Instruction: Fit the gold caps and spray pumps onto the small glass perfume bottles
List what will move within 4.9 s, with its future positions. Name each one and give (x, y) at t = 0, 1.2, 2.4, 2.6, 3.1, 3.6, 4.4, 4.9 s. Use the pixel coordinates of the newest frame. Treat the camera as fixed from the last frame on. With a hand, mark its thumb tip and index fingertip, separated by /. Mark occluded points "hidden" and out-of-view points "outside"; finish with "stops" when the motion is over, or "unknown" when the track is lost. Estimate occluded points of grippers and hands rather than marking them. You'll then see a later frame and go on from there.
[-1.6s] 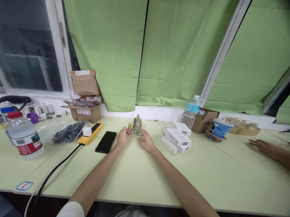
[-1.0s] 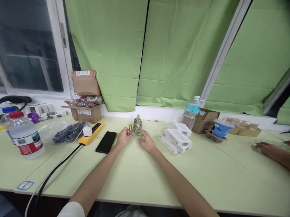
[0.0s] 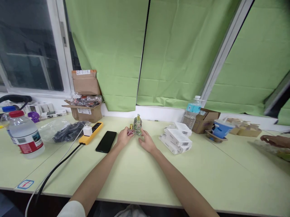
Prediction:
right hand: (140, 139)/(141, 127) (141, 139)/(140, 128) (140, 140)/(140, 128) (140, 139)/(140, 128) (141, 138)/(137, 137) (141, 139)/(137, 137) stops

